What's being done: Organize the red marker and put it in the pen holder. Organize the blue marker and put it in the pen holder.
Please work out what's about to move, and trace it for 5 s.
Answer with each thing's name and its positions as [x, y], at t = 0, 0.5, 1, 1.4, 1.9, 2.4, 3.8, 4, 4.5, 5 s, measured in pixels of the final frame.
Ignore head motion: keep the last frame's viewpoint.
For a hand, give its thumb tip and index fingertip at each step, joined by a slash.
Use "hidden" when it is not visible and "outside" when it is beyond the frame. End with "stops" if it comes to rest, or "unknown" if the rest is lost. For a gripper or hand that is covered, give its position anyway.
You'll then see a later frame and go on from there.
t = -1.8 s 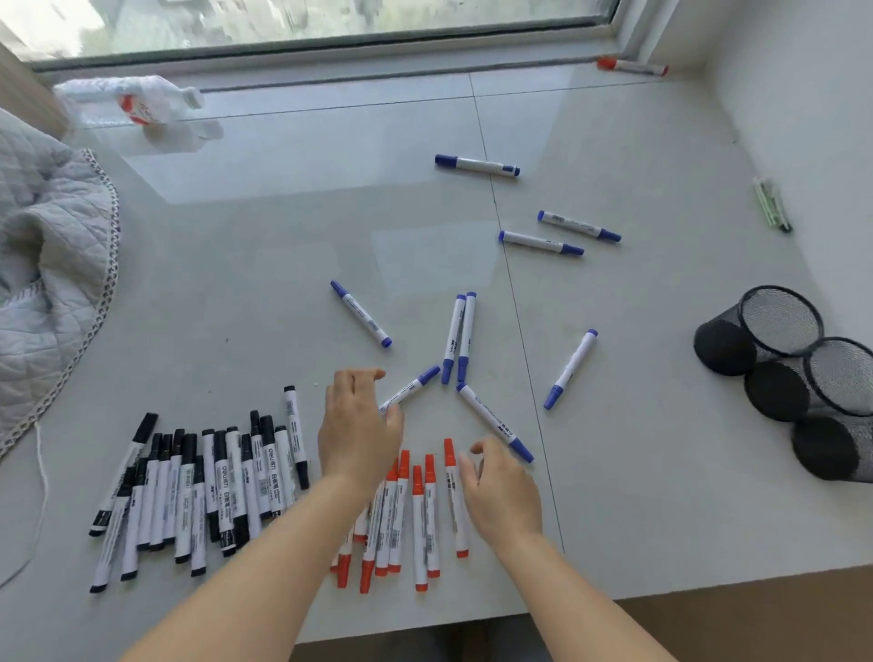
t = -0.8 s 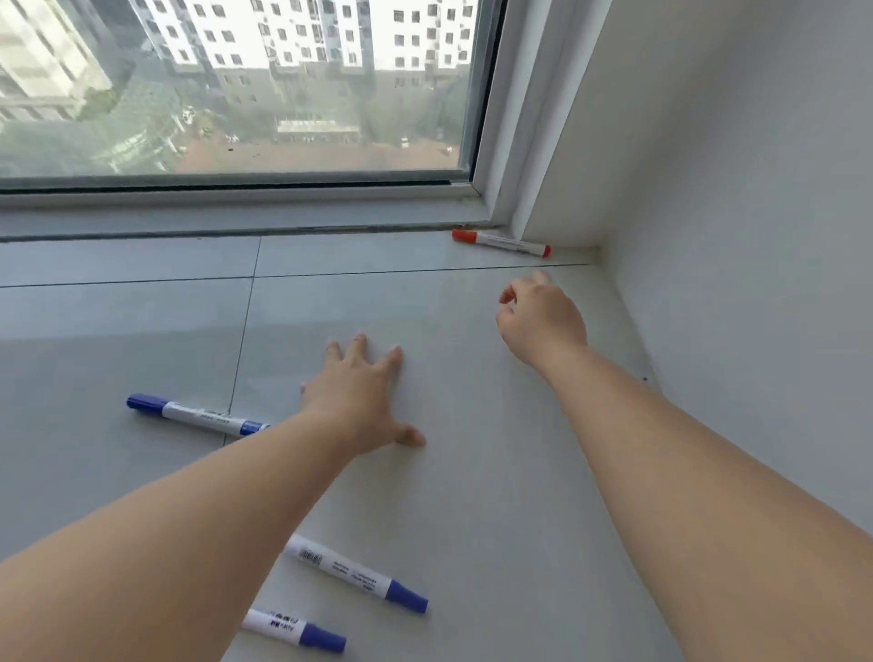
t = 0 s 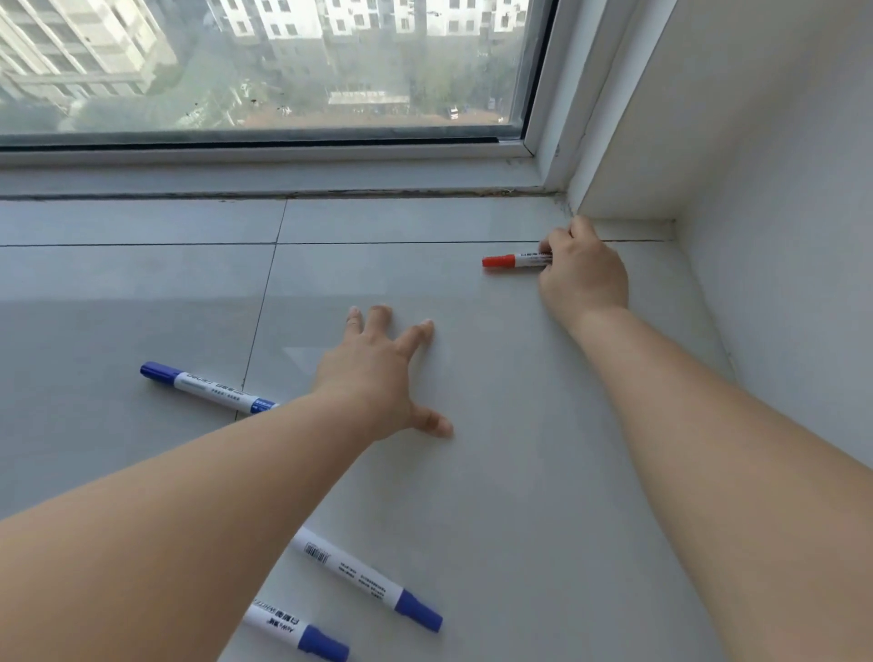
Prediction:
red marker: [527, 261] [520, 519] outside outside outside outside stops
bunch of blue markers: hidden hidden hidden hidden hidden outside [203, 641] outside outside outside
left hand: [452, 426]/[429, 312] [436, 457]/[405, 368] outside outside outside outside outside outside outside outside
right hand: [564, 259]/[550, 248] [537, 466]/[529, 451] outside outside outside outside outside outside outside outside

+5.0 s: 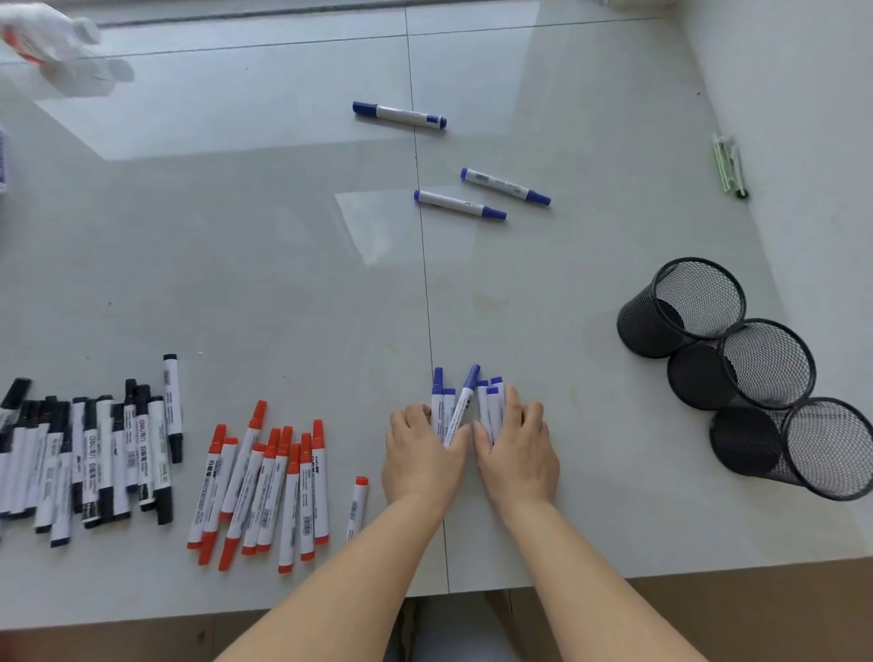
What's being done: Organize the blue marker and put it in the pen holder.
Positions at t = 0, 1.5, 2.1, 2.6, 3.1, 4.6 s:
bunch of blue markers: [450, 414] [458, 442] stops
bunch of blue markers: [491, 412] [500, 442] stops
blue marker: [400, 116] [400, 116] [395, 133] [396, 188] [406, 326] [430, 464]
pair of blue markers: [483, 197] [483, 197] [487, 184] [467, 196] [541, 329] [509, 459]
left hand: [462, 420]/[427, 410] [391, 143]/[387, 133] [406, 124]/[397, 132] [399, 189]/[398, 195] [408, 331]/[415, 297] [441, 474]/[424, 442]
right hand: [476, 418]/[513, 381] [471, 211]/[453, 232] [492, 179]/[486, 194] [477, 207]/[486, 213] [534, 332]/[541, 343] [498, 456]/[529, 427]

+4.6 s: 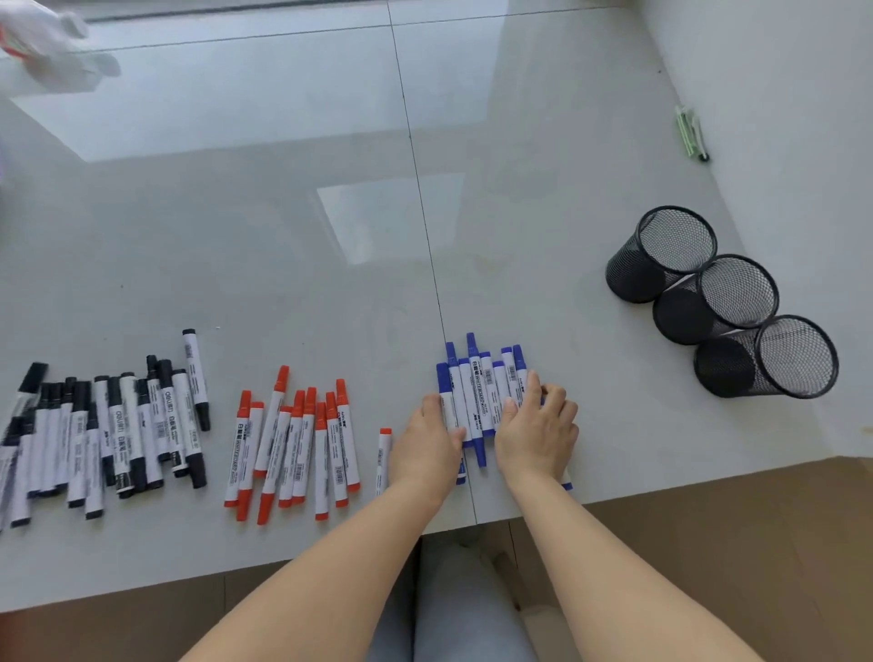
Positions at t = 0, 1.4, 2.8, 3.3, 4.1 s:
black mesh pen holder: [660, 254] [660, 255] [283, 292] [266, 298] [266, 298]
black mesh pen holder: [715, 300] [709, 298] [374, 281] stops
black mesh pen holder: [765, 358] [765, 358] [765, 358] [765, 358] [649, 316]
pair of blue markers: [524, 396] hidden hidden [540, 418] [540, 418]
left hand: [460, 420]/[441, 394] [677, 281]/[676, 202] [297, 312]/[246, 245] [452, 349]/[442, 305] [465, 367]/[431, 322]
right hand: [511, 399]/[537, 372] [691, 316]/[759, 267] [347, 310]/[395, 238] [622, 334]/[656, 288] [638, 326]/[677, 270]

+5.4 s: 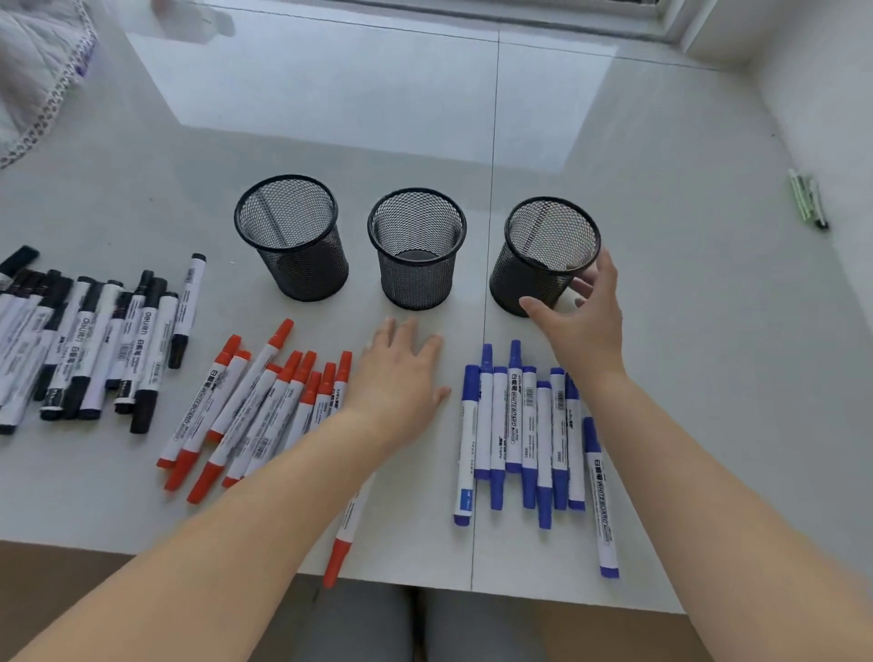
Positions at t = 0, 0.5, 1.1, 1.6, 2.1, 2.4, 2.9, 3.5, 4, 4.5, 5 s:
black mesh pen holder: [543, 257] [562, 300] stops
blue marker: [467, 444] [467, 444] [466, 430] [471, 388] hidden hidden hidden hidden hidden hidden hidden
pair of blue markers: [588, 471] [588, 471] [592, 432] hidden hidden hidden hidden hidden hidden hidden hidden
bunch of blue markers: hidden hidden hidden [480, 401] [467, 384] [449, 381] [498, 233] [503, 148] [522, 192] [527, 243] [540, 252]
bunch of blue markers: hidden hidden hidden [567, 411] [571, 407] [597, 407] [699, 199] [589, 219] [571, 242] [571, 255] [579, 255]
left hand: [446, 375]/[436, 317] [432, 406]/[430, 372] [461, 431]/[445, 402] [497, 393]/[440, 369] [467, 391]/[442, 383] [460, 388]/[445, 386] [530, 238]/[511, 263] [536, 119]/[533, 148] [550, 192]/[538, 217] [558, 222]/[548, 222] [513, 373]/[497, 362]
right hand: [523, 297]/[592, 246] [616, 402]/[598, 382] [604, 435]/[609, 442] [562, 394]/[595, 393] [575, 396]/[587, 396] [589, 409]/[597, 433] [681, 140]/[677, 169] [578, 194]/[569, 203] [581, 206]/[592, 196] [605, 226]/[609, 210] [558, 391]/[565, 386]

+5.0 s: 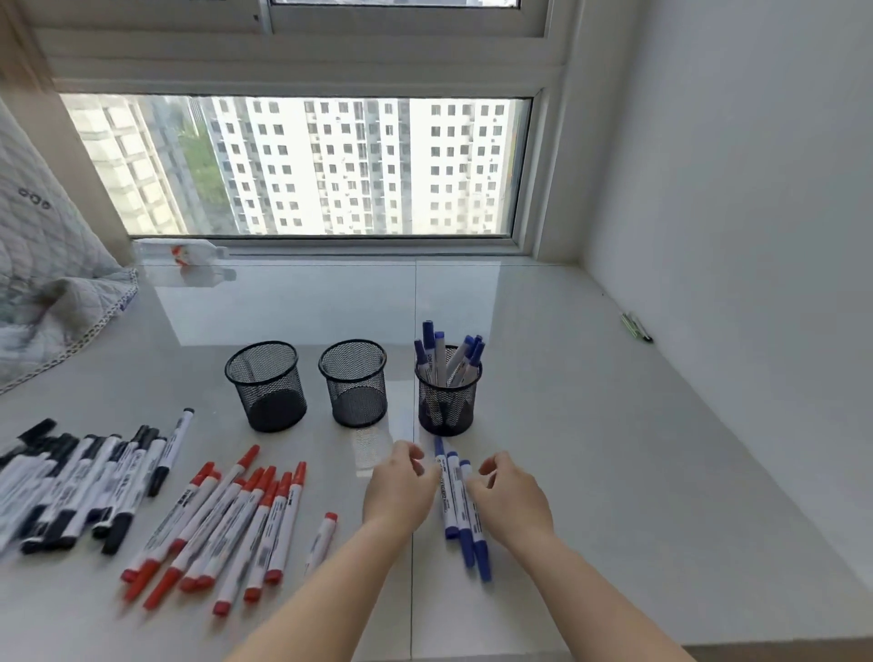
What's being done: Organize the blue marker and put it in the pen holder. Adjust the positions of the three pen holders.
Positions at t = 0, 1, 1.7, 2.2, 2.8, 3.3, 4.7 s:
red marker: [321, 543] [321, 543] [321, 543] [321, 543] [326, 562] [331, 579] [365, 497]
black mesh pen holder: [447, 393] [447, 393] [447, 393] [484, 426] stops
blue marker: [445, 487] [400, 376] [425, 367] [452, 388] hidden hidden hidden
pair of blue markers: [469, 516] [518, 366] [499, 365] [518, 392] hidden hidden hidden
bunch of red markers: hidden hidden hidden hidden [181, 519] [185, 508] [201, 487]
left hand: [435, 457]/[422, 453] [397, 351]/[397, 370] [432, 355]/[425, 367] [465, 388]/[460, 385] [378, 442]/[368, 422] [197, 508]/[187, 491] [213, 499]/[199, 511]
right hand: [471, 466]/[481, 466] [518, 341]/[517, 352] [493, 353]/[498, 357] [503, 392]/[505, 389] [454, 417]/[458, 403] [321, 523]/[332, 547] [308, 475]/[318, 488]

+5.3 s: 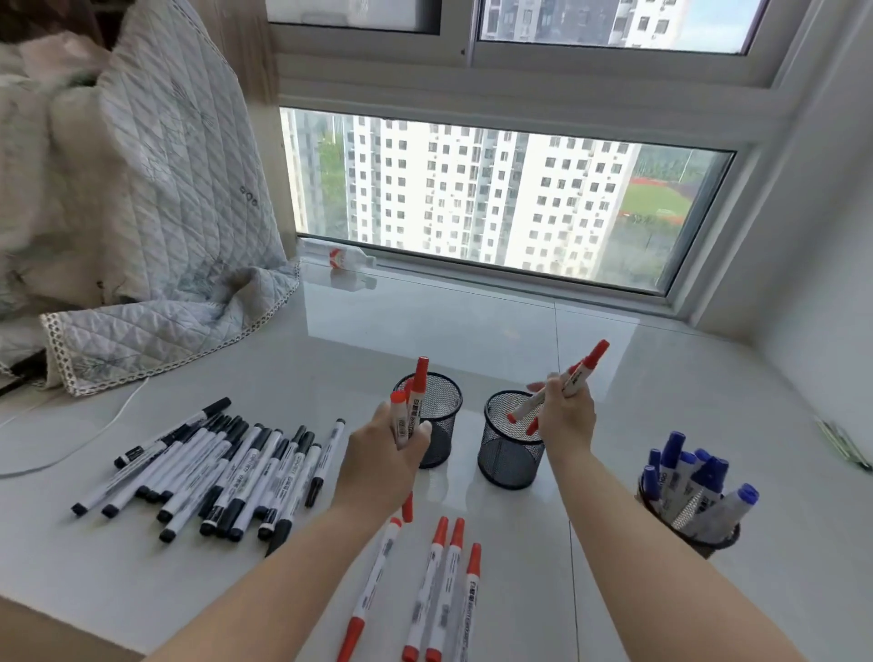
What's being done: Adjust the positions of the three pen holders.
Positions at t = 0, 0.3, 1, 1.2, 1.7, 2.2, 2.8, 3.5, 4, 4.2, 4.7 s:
red marker: [559, 396] [567, 416] [576, 479] [568, 476] hidden hidden hidden hidden hidden hidden hidden
bunch of red markers: [408, 423] [456, 384] [514, 424] [513, 423] [523, 461] [523, 461] [523, 461] [523, 461] hidden hidden hidden
pair of red markers: hidden hidden hidden hidden [413, 580] [413, 580] [406, 580] [397, 537] [467, 428] [498, 411] [519, 456]
pair of red markers: hidden hidden hidden hidden hidden hidden [467, 581] [585, 478] [579, 436] [585, 452] [583, 468]
left hand: [423, 415]/[407, 435] [475, 374]/[465, 394] [534, 417]/[528, 425] [534, 424]/[528, 427] [534, 450]/[510, 425] [407, 527]/[381, 501] [411, 556]/[384, 534] [404, 529]/[402, 524] [482, 398]/[485, 419] [505, 381]/[517, 407] [535, 443]/[532, 445]
right hand: [555, 374]/[545, 378] [563, 406]/[554, 407] [582, 450]/[582, 453] [581, 451]/[584, 449] [594, 544]/[606, 536] [538, 598]/[550, 599] [461, 562]/[489, 545] [559, 437]/[557, 438] [563, 420]/[562, 423] [571, 440]/[571, 446] [573, 465]/[610, 411]

